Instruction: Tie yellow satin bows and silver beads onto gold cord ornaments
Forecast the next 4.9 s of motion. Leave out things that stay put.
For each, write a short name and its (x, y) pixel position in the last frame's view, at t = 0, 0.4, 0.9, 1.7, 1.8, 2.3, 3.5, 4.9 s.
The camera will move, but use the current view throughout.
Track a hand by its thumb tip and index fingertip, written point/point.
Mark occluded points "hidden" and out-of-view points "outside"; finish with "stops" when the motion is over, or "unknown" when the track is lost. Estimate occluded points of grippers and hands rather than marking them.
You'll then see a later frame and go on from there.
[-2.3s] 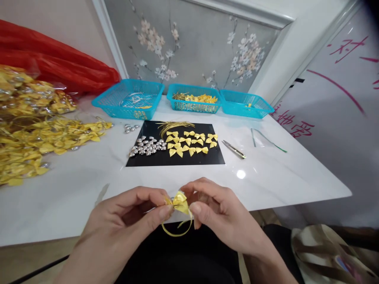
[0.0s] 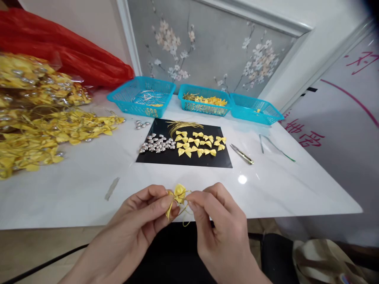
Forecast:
yellow satin bow ornament with silver bead and gold cord: (177, 197) (178, 200) (178, 202) (176, 205) (177, 206) (178, 207) (177, 210) (174, 213)
needle with yellow thread: (186, 196) (186, 196) (186, 199) (184, 202) (184, 203) (185, 203) (183, 208) (180, 209)
left hand: (172, 187)/(167, 187) (176, 199)/(168, 194) (178, 207)/(169, 204) (178, 208)/(168, 204) (177, 210)/(167, 205) (176, 212)/(166, 204) (175, 214)/(166, 210) (174, 217)/(165, 213)
right hand: (200, 202)/(184, 202) (195, 199)/(181, 203) (201, 200)/(182, 203) (201, 203)/(183, 208) (200, 202)/(181, 208) (201, 203)/(180, 209) (195, 210)/(178, 211) (203, 209)/(178, 216)

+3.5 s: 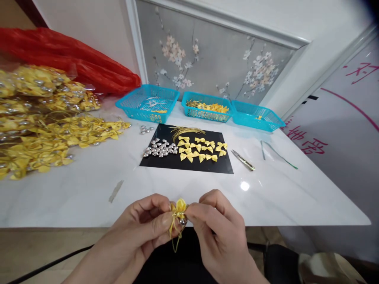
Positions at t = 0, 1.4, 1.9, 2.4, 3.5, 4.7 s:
right hand: (196, 213)/(180, 214) (205, 213)/(180, 219) (200, 215)/(183, 225) (191, 214)/(182, 215) (196, 222)/(174, 221) (193, 217)/(183, 219)

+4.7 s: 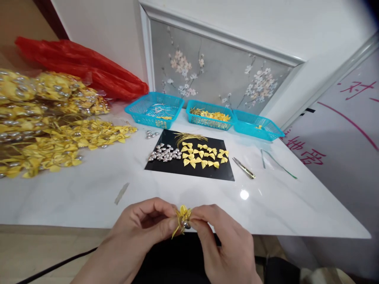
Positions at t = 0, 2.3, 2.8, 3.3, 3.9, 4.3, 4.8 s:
yellow satin bow ornament with silver bead and gold cord: (183, 218) (135, 169) (93, 158) (139, 207) (167, 212) stops
needle with yellow thread: hidden hidden hidden (180, 258) (144, 266) (142, 264) (171, 259)
left hand: (182, 216)/(177, 218) (126, 178)/(127, 180) (95, 170)/(82, 166) (133, 220)/(128, 193) (165, 218)/(153, 208) (171, 220)/(167, 209) (164, 225)/(159, 210)

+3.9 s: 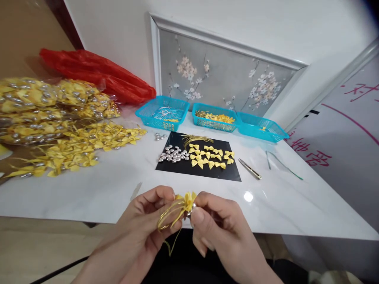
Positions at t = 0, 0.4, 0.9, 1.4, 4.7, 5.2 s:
yellow satin bow ornament with silver bead and gold cord: (187, 204) (186, 204) (187, 205) (197, 208) (203, 232) (209, 241)
needle with yellow thread: (172, 248) (170, 246) (195, 242) hidden hidden hidden
left hand: (188, 208)/(173, 201) (193, 210)/(186, 202) (186, 214)/(177, 203) (200, 209)/(190, 208) unknown
right hand: (191, 207)/(187, 224) (195, 204)/(193, 225) (203, 222)/(194, 207) (205, 204)/(203, 206) (221, 237)/(214, 226) (209, 230)/(198, 230)

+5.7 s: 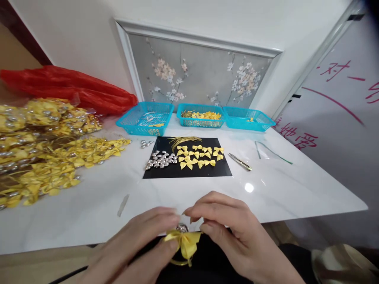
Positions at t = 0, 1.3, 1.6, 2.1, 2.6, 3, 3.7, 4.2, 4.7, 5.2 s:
yellow satin bow ornament with silver bead and gold cord: (182, 238) (184, 215) (183, 217) (182, 217) (182, 214) (181, 214) (176, 212) stops
needle with yellow thread: hidden (193, 238) (191, 236) (190, 236) (189, 237) (190, 236) (182, 224) (177, 216) stops
left hand: (153, 244)/(173, 245) (173, 219)/(181, 215) (178, 222)/(179, 216) (174, 221)/(178, 217) (171, 217)/(177, 222) (174, 212)/(172, 213) (171, 210)/(170, 211) (169, 212)/(165, 212) (171, 208)/(168, 211) (173, 208)/(169, 208)
right hand: (202, 226)/(182, 221) (198, 216)/(191, 218) (195, 217)/(188, 222) (184, 214)/(187, 222) (183, 211)/(188, 221) (183, 212)/(186, 218) (221, 225)/(210, 228) (194, 222)/(174, 214) (192, 220)/(176, 213) (188, 221)/(176, 216)

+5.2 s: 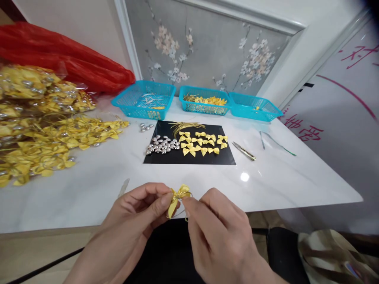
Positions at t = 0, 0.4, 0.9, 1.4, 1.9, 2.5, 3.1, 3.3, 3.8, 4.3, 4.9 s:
yellow satin bow ornament with silver bead and gold cord: (178, 197) (179, 199) (181, 200) (180, 203) (181, 202) (178, 206) (176, 209) (177, 210) (177, 209) (175, 213) (181, 212)
needle with yellow thread: (181, 200) (183, 200) (184, 207) (185, 214) (185, 214) (184, 213) (182, 213) (182, 215) (183, 214) hidden hidden
left hand: (178, 194)/(172, 194) (174, 201)/(174, 201) (178, 203)/(177, 202) (179, 203)/(176, 200) (172, 213)/(176, 204) (177, 208)/(172, 208) (183, 216)/(174, 208) (183, 218)/(173, 210) (182, 211)/(174, 211) (180, 220)/(173, 217) (181, 216)/(178, 223)
right hand: (194, 208)/(181, 202) (197, 206)/(186, 216) (196, 208)/(185, 218) (202, 209)/(182, 209) (199, 208)/(183, 209) (201, 212)/(179, 205) (199, 205)/(180, 215) (196, 206)/(177, 215) (198, 205)/(176, 211) (196, 207)/(175, 214) (193, 205)/(187, 211)

